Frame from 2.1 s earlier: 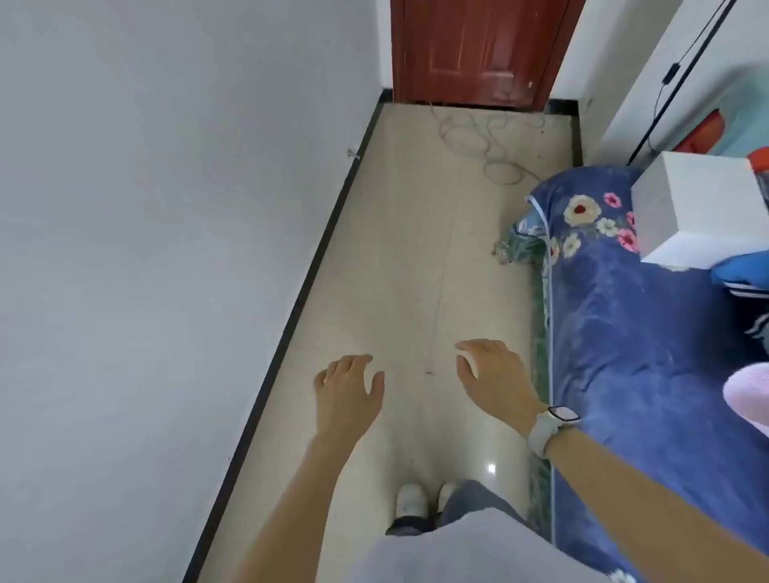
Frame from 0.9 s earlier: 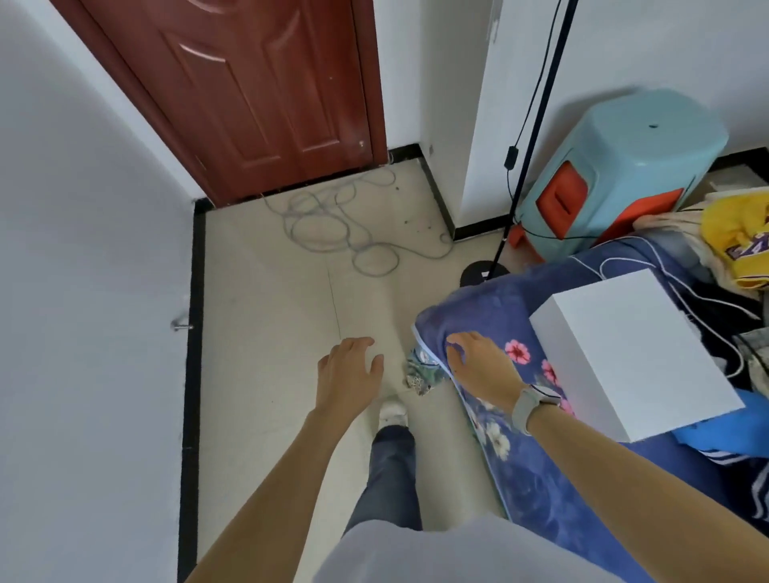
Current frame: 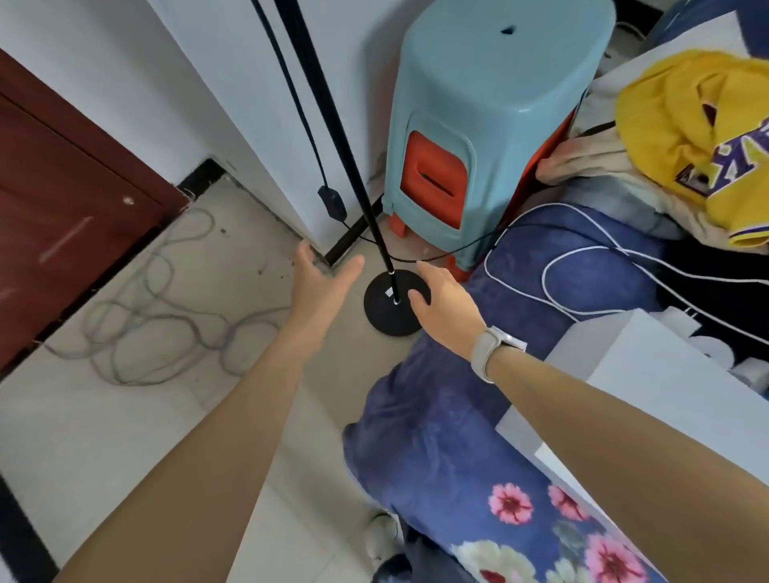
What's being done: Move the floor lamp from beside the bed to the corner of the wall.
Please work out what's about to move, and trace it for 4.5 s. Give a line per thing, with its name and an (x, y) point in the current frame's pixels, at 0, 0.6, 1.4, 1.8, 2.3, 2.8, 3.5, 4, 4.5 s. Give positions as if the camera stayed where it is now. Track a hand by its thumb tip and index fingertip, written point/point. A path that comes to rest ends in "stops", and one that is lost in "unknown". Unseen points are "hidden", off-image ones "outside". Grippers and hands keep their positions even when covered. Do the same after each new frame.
black floor lamp: (336, 135) (332, 185) (155, 286) outside outside hidden hidden hidden hidden
black power cord with inline switch: (341, 221) (335, 188) (161, 302) outside outside hidden hidden hidden hidden
left hand: (363, 253)/(314, 235) (369, 180)/(369, 198) (213, 280)/(192, 281) outside outside unknown
right hand: (412, 287)/(418, 260) (374, 254)/(379, 231) (277, 335)/(278, 335) (164, 434)/(164, 436) outside unknown

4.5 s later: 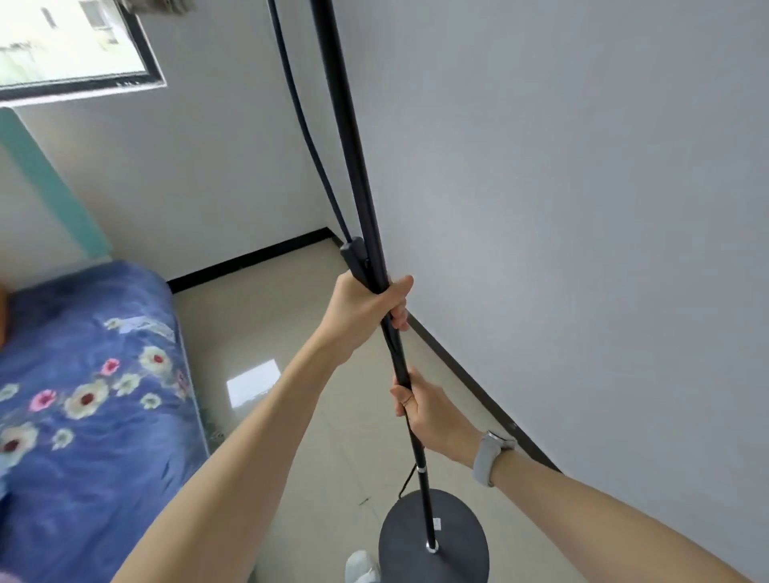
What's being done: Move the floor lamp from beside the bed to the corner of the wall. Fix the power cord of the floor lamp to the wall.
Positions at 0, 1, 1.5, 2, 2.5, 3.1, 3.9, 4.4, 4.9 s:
black floor lamp: (375, 258) (219, 117) (232, 101) (267, 109) (286, 147) (290, 174) (283, 167) (276, 144) (277, 133)
black power cord with inline switch: (356, 258) (202, 100) (215, 85) (253, 92) (276, 136) (281, 166) (272, 172) (269, 160) (271, 150)
left hand: (401, 279)/(387, 301) (219, 105)/(214, 107) (225, 90)/(218, 89) (262, 96)/(254, 91) (284, 138)/(280, 137) (289, 171)/(286, 174) (277, 167)/(275, 165) (267, 139)/(269, 140) (267, 119)/(269, 120)
right hand: (391, 379)/(392, 388) (234, 165)/(235, 170) (231, 138)/(233, 144) (261, 132)/(263, 138) (282, 168)/(285, 172) (287, 198)/(289, 201) (280, 196)/(279, 196) (274, 145)/(272, 143) (274, 137)/(271, 141)

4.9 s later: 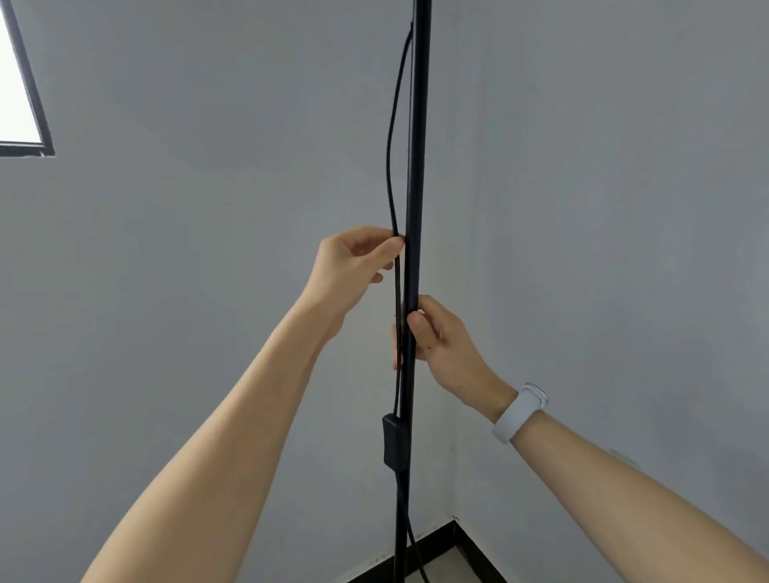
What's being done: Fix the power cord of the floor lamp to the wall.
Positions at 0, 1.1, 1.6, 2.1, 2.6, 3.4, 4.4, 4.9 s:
black floor lamp: (411, 295) (473, 295) (478, 329) (476, 442) stops
black power cord with inline switch: (398, 361) (440, 364) (487, 393) (497, 432) (491, 489) outside outside outside
left hand: (399, 236)/(406, 239) (451, 256)/(454, 261) (490, 342)/(489, 357) (458, 372)/(490, 397) (498, 493)/(510, 481) outside outside outside
right hand: (408, 309)/(396, 323) (480, 292)/(480, 275) (467, 416)/(461, 427) (513, 448)/(499, 453) (519, 528)/(503, 541) outside unknown

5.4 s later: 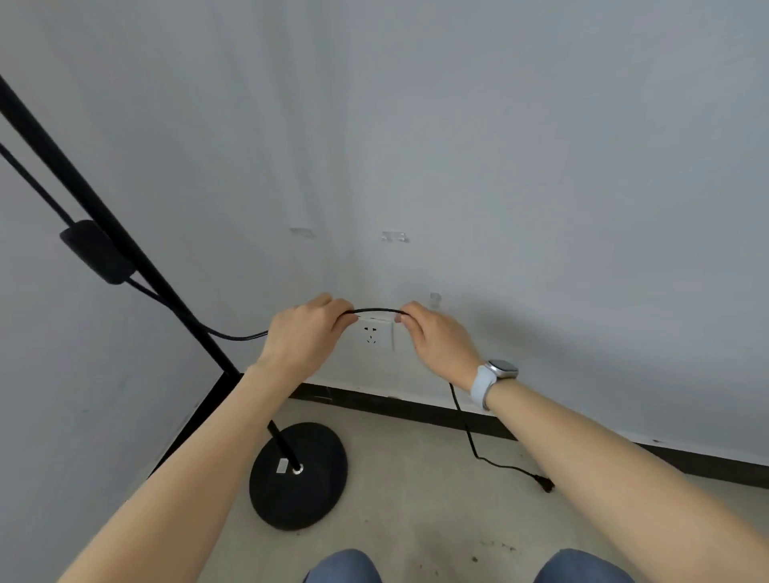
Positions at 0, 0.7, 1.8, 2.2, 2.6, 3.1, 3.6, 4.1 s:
black power cord with inline switch: (375, 310) (311, 241) (342, 248) (344, 231) (351, 238) (355, 234) (355, 234) (406, 241)
left hand: (356, 309)/(352, 305) (257, 273)/(270, 261) (291, 237)/(292, 237) (271, 253)/(290, 237) (274, 253)/(289, 240) (272, 253)/(284, 241) (301, 259)/(308, 240) (396, 252)/(406, 248)
right hand: (403, 316)/(400, 320) (339, 223)/(351, 227) (393, 280)/(394, 288) (404, 234)/(411, 243) (406, 235)/(411, 242) (432, 241)/(434, 246) (425, 253)/(433, 262) (442, 279)/(439, 272)

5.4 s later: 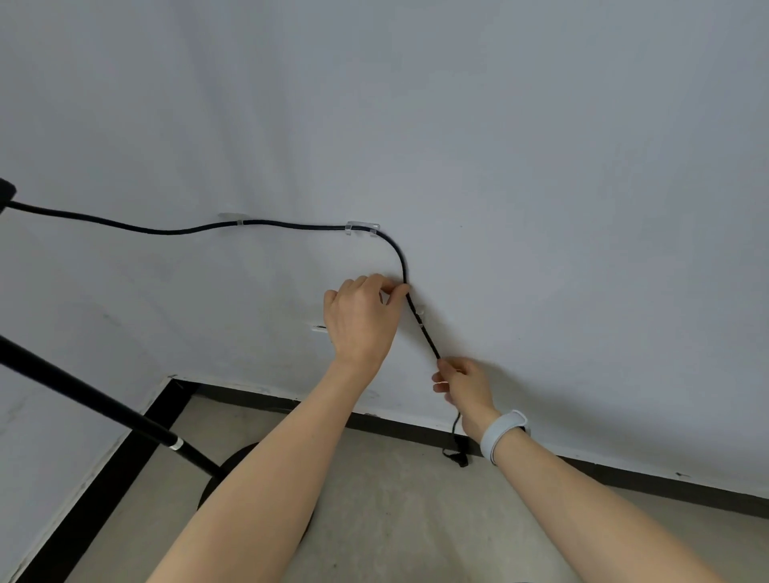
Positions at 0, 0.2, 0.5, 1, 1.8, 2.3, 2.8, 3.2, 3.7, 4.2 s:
black power cord with inline switch: (390, 242) (391, 237) (406, 233) (412, 231) (435, 331) (428, 339) (435, 338) (440, 339) (444, 338) (446, 342)
left hand: (401, 279)/(388, 292) (403, 278)/(387, 290) (357, 411)/(360, 393) (353, 431)/(366, 434) (342, 431)/(350, 435) (328, 389)/(328, 391) (323, 384)/(322, 387) (328, 391)/(328, 395) (338, 389)/(334, 392) (348, 389)/(334, 394)
right hand: (438, 362)/(433, 368) (407, 364)/(409, 376) (390, 372)/(387, 367) (406, 383)/(399, 383) (420, 401)/(417, 407) (389, 410)/(379, 412) (384, 397)/(381, 400) (392, 397)/(389, 399) (403, 400)/(400, 403) (414, 401)/(416, 404)

